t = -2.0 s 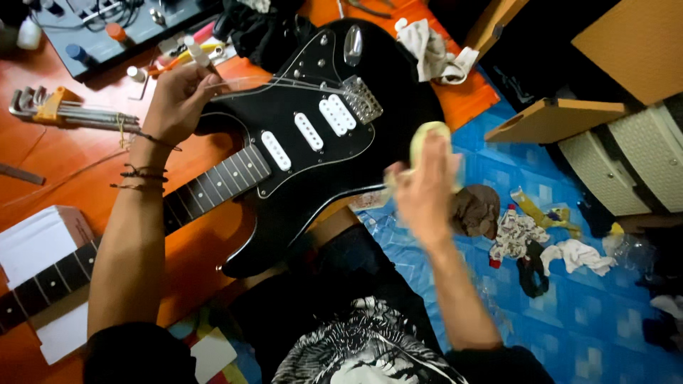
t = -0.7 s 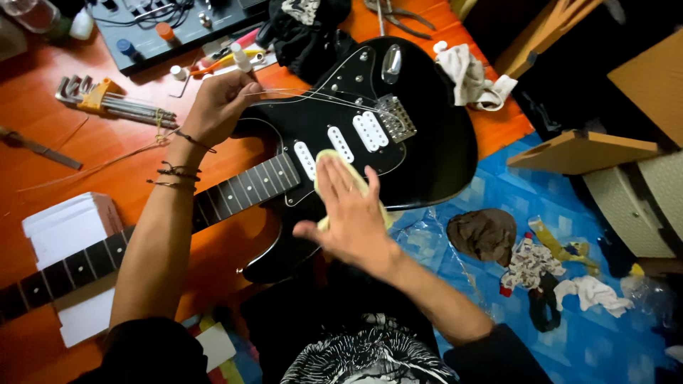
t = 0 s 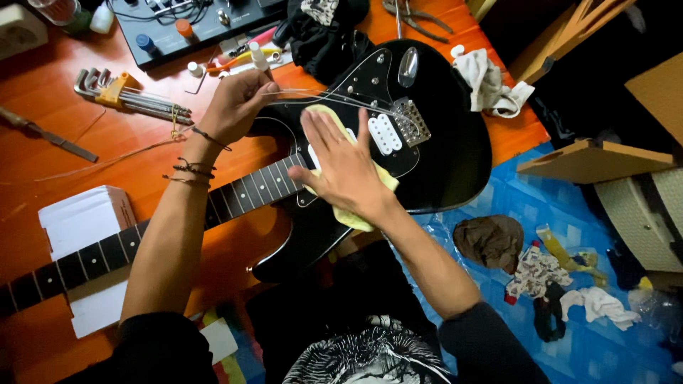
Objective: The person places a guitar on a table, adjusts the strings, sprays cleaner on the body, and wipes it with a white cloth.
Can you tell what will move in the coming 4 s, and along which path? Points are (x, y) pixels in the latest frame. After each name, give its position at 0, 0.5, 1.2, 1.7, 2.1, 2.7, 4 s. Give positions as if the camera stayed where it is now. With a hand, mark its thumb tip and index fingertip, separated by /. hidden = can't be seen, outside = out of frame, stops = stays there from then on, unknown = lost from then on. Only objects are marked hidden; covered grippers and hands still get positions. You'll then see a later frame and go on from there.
yellow cleaning cloth: (348, 169) (354, 179) (318, 146) (319, 143) (312, 130) (313, 127) (306, 151)
right hand: (291, 186)/(306, 121) (292, 191)/(312, 128) (252, 163)/(278, 107) (253, 159)/(274, 104) (230, 169)/(249, 105) (259, 128)/(304, 93) (259, 160)/(320, 116)

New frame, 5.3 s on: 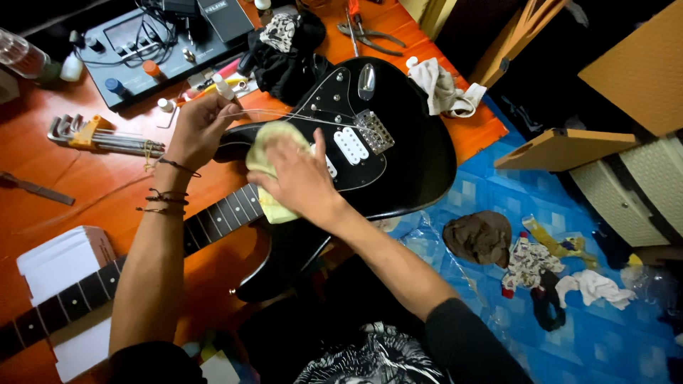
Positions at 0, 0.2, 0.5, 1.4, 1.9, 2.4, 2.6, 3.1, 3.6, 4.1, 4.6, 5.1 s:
yellow cleaning cloth: (275, 166) (271, 170) (285, 176) (275, 241) (397, 188) (401, 187) (329, 216) (384, 192) (334, 223) (319, 229) (400, 181) (417, 164)
right hand: (246, 177)/(262, 152) (246, 181)/(257, 162) (275, 172)/(284, 164) (258, 267)/(271, 212) (354, 207)/(395, 168) (355, 214)/(395, 170) (302, 249)/(338, 195) (347, 220)/(375, 174) (322, 257)/(330, 209) (297, 268)/(330, 204) (392, 181)/(407, 146) (408, 153)/(396, 120)

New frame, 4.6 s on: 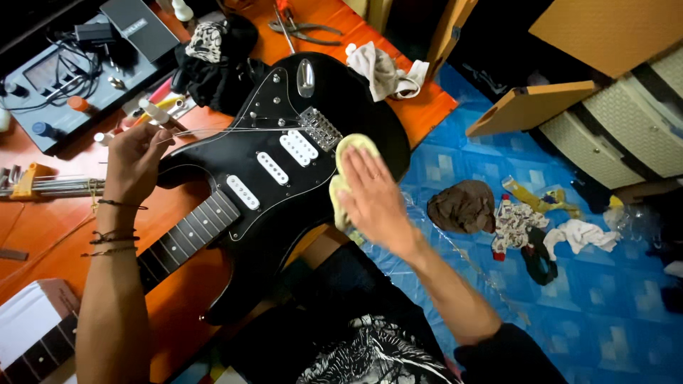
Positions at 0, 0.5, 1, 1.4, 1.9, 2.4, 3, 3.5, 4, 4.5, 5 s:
yellow cleaning cloth: (352, 178) (367, 158) (352, 126) (338, 118) (330, 124) (317, 119) (317, 127) (323, 132) (325, 119) (311, 105) (295, 111)
right hand: (344, 180)/(353, 142) (355, 148)/(338, 117) (340, 115)/(312, 101) (331, 108)/(296, 108) (324, 111)/(284, 102) (310, 118)/(274, 105) (307, 123)/(269, 114) (308, 120)/(279, 116) (308, 106)/(282, 105) (289, 96)/(275, 105) (282, 107)/(264, 112)

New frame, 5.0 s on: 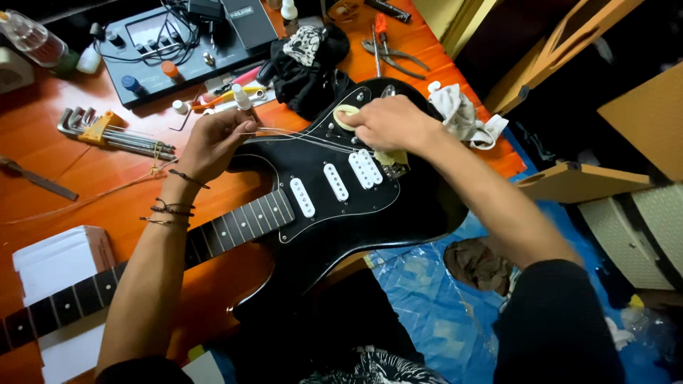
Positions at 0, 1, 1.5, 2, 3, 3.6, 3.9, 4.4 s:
yellow cleaning cloth: (371, 132) (366, 127) (388, 108) (402, 113) (393, 134) (398, 145) (394, 138) (411, 157)
right hand: (362, 125)/(341, 124) (345, 108)/(333, 120) (379, 84)/(361, 94) (401, 110)/(379, 108) (385, 123)/(361, 119) (386, 133)/(358, 134) (383, 131)/(369, 130) (410, 151)/(377, 146)

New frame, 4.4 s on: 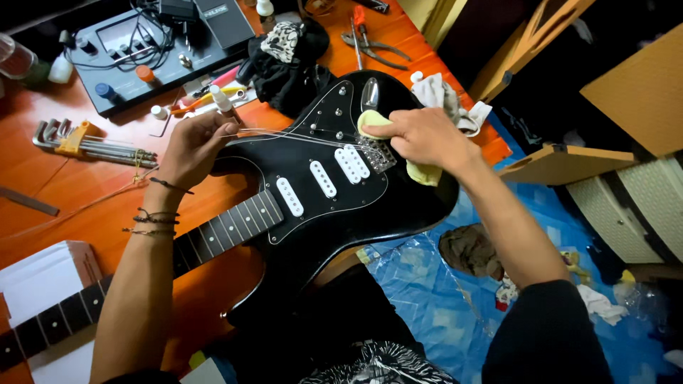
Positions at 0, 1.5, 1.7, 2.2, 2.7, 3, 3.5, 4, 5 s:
yellow cleaning cloth: (399, 148) (394, 201) (391, 200) (390, 202) (372, 209) (369, 206) (376, 195) (359, 190) (341, 216)
right hand: (398, 142)/(365, 140) (401, 202)/(369, 174) (390, 182)/(362, 160) (392, 184)/(360, 163) (378, 216)/(353, 180) (370, 206)/(353, 178) (364, 196)/(350, 170) (359, 191)/(336, 160) (345, 226)/(321, 189)

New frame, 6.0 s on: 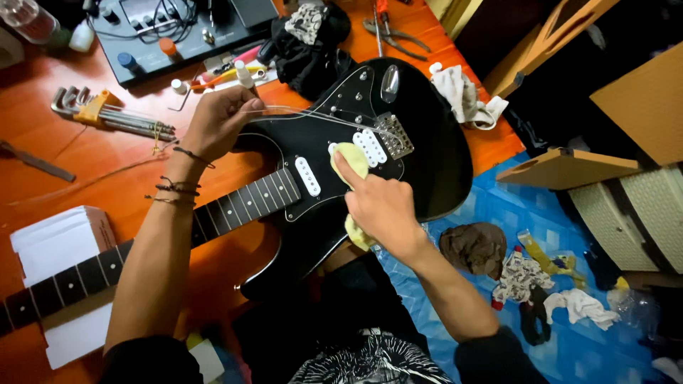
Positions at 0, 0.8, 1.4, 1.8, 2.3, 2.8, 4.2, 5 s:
yellow cleaning cloth: (354, 192) (319, 206) (320, 212) (319, 212) (334, 212) (332, 230) (296, 238) (321, 241)
right hand: (361, 196)/(340, 158) (318, 206)/(294, 173) (321, 214)/(297, 180) (318, 205)/(298, 173) (323, 226)/(325, 189) (305, 272)/(324, 199) (292, 252)/(286, 222) (320, 251)/(305, 226)

